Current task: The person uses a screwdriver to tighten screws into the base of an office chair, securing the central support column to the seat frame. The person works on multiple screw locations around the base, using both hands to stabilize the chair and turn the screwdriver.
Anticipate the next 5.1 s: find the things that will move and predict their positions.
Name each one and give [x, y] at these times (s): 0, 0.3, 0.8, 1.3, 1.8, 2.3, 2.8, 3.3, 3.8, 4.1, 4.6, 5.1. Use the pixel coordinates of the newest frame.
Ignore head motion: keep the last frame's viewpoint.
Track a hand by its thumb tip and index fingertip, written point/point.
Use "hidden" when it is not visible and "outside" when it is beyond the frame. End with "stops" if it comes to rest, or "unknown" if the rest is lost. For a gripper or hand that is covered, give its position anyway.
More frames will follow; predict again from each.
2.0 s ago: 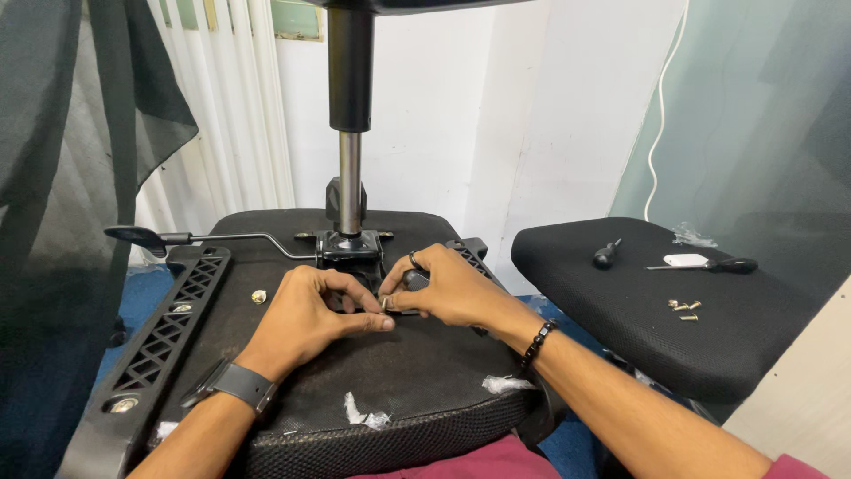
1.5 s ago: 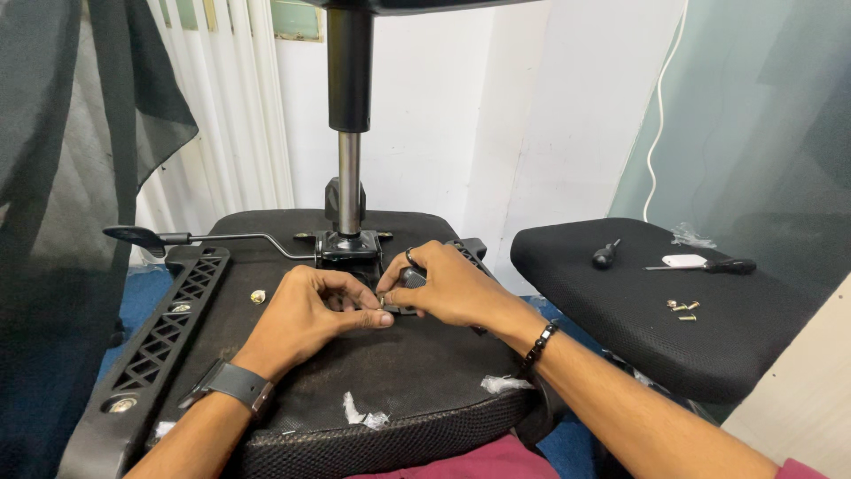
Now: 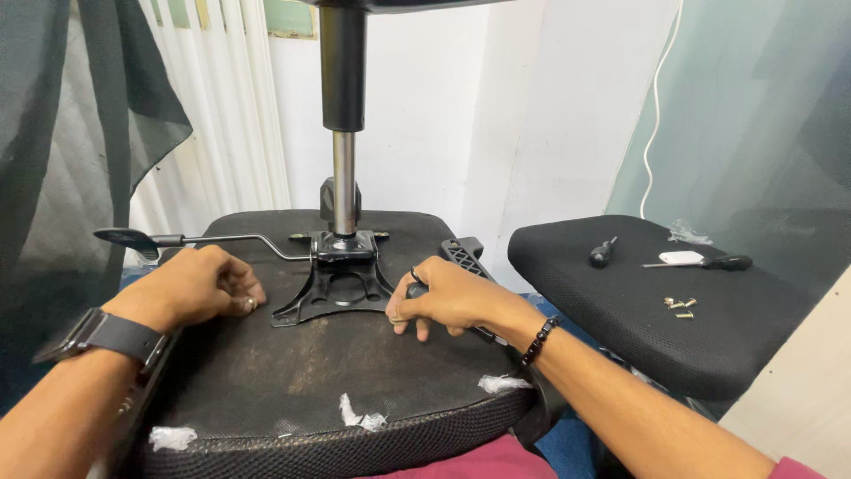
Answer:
long black-handled screwdriver: [481, 329] [479, 329] [520, 284] [629, 259] [599, 208] [570, 157] [403, 123] [386, 149] stops
brass screw with washer: [396, 318] [388, 310] [423, 261] [552, 274] [630, 282] [625, 284] hidden hidden hidden hidden hidden hidden
brass screw with washer: [250, 303] [301, 280] [414, 262] [547, 274] [629, 281] [610, 279] hidden hidden hidden hidden hidden hidden
left hand: [251, 312]/[255, 300] [302, 289]/[298, 286] [412, 268]/[415, 253] [430, 285]/[437, 266] [415, 289]/[417, 280] [385, 252]/[377, 244] [363, 230]/[324, 227] [365, 231]/[325, 211] [365, 225]/[332, 216] [364, 224]/[331, 212] [362, 220]/[343, 227] [360, 218]/[337, 229]
right hand: [397, 312]/[396, 319] [388, 304]/[385, 310] [425, 262]/[430, 262] [600, 246]/[608, 250] [631, 282]/[644, 282] [565, 82]/[557, 86] [414, 78]/[411, 87] [371, 104]/[385, 101] [371, 105]/[391, 79] [369, 103]/[393, 80] [367, 99]/[376, 68] [370, 101]/[373, 82]

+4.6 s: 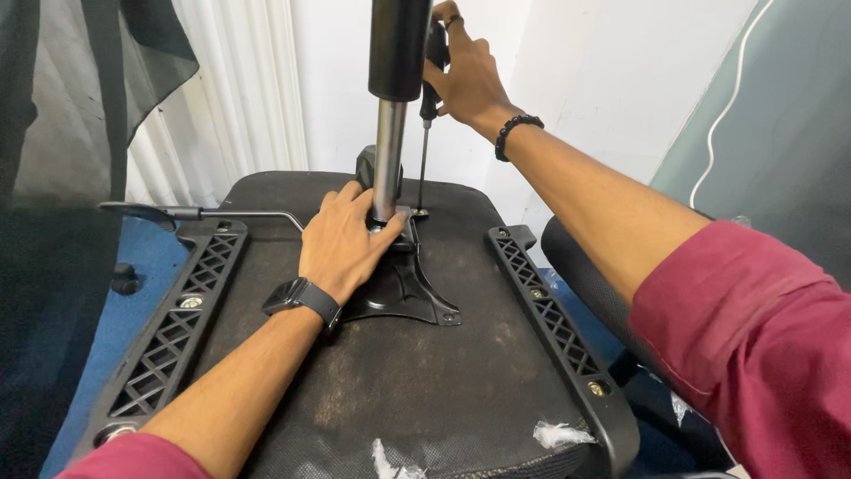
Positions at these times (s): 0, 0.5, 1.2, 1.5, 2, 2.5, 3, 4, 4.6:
left hand: [404, 215]/[379, 219] [401, 213]/[372, 222] [402, 215]/[375, 221] [405, 217]/[376, 220] [401, 217]/[373, 214] [398, 222]/[368, 219] [391, 224]/[349, 214] [446, 299]/[402, 302] [445, 297]/[404, 301]
right hand: [417, 56]/[431, 14] [420, 59]/[425, 34] [418, 57]/[431, 30] [417, 63]/[429, 35] [428, 51]/[421, 27] [423, 46]/[421, 14] [438, 28]/[434, 10] [441, 19]/[440, 19] [426, 29]/[436, 13]

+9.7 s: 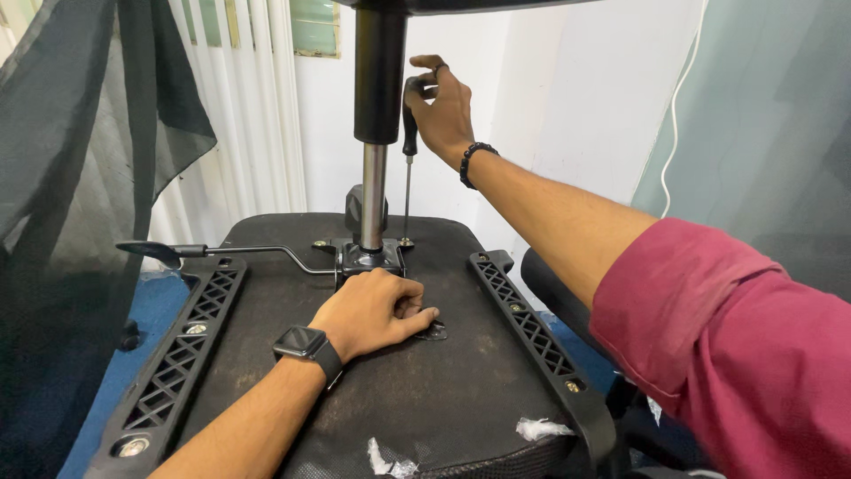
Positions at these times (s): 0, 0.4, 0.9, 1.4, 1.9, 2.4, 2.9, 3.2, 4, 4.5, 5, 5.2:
right hand: [407, 89]/[407, 74] [413, 90]/[416, 74] [418, 84]/[413, 74] [414, 84]/[414, 74] [409, 90]/[416, 78] [407, 92]/[412, 74] [410, 97]/[414, 73] [399, 94]/[408, 75] [407, 94]/[406, 72] [403, 93]/[411, 74] [412, 101]/[421, 78] [426, 95]/[427, 72]

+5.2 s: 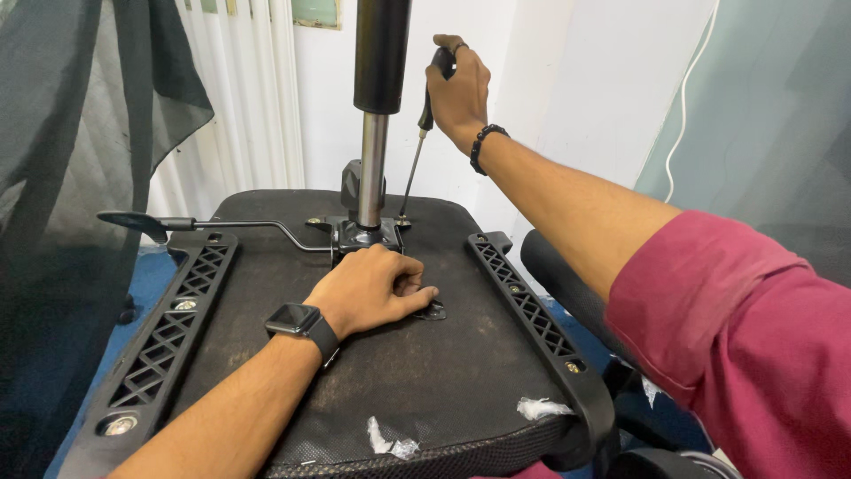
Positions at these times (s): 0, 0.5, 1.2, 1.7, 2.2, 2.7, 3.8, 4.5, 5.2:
long black-handled screwdriver: [423, 132] [419, 132] [421, 128] [421, 128] [426, 129] [460, 181] [448, 225] [456, 263] [456, 263]
brass screw: [402, 220] [402, 221] [401, 219] [402, 218] [405, 219] [442, 273] [447, 254] [458, 287] [456, 282]
small brass washer: hidden hidden [402, 222] [402, 222] [402, 222] [402, 222] [402, 222] [402, 222] [464, 277]
left hand: [429, 294]/[394, 298] [430, 294]/[393, 300] [429, 294]/[394, 300] [429, 295]/[394, 300] [430, 295]/[395, 300] [429, 295]/[395, 298] [441, 258]/[439, 248] [455, 291]/[454, 277] [455, 292]/[451, 277]
right hand: [431, 70]/[433, 44] [423, 62]/[423, 46] [423, 68]/[432, 46] [416, 67]/[427, 48] [424, 76]/[438, 45] [465, 98]/[481, 68] [444, 175]/[462, 157] [487, 273]/[482, 262] [469, 271]/[468, 277]

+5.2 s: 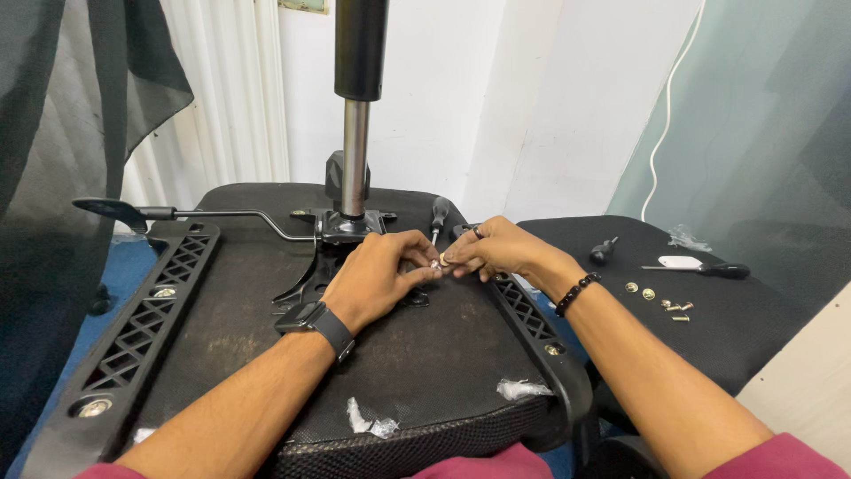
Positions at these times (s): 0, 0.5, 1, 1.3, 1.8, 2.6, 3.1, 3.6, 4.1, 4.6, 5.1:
long black-handled screwdriver: [435, 232] [435, 232] [435, 232] [435, 232] [445, 229] [445, 142] [334, 68] [283, 83] [276, 85] [275, 82] [271, 80]
brass screw: [436, 265] [435, 270] [430, 269] [464, 234] hidden hidden hidden hidden hidden hidden hidden
left hand: [435, 273]/[431, 260] [435, 280]/[430, 264] [443, 285]/[418, 256] [448, 289]/[420, 259] [430, 269]/[422, 266] [408, 195]/[397, 184] [250, 137]/[260, 146] [296, 160]/[303, 159] [298, 163]/[298, 161] stops
right hand: [450, 255]/[449, 262] [442, 263]/[439, 264] [437, 269]/[431, 270] [472, 232]/[470, 234] [626, 284]/[635, 280] [485, 96]/[481, 122] [405, 10]/[400, 25] [296, 71]/[298, 70] [289, 75]/[287, 65] [287, 75]/[280, 57] [279, 68]/[280, 52]

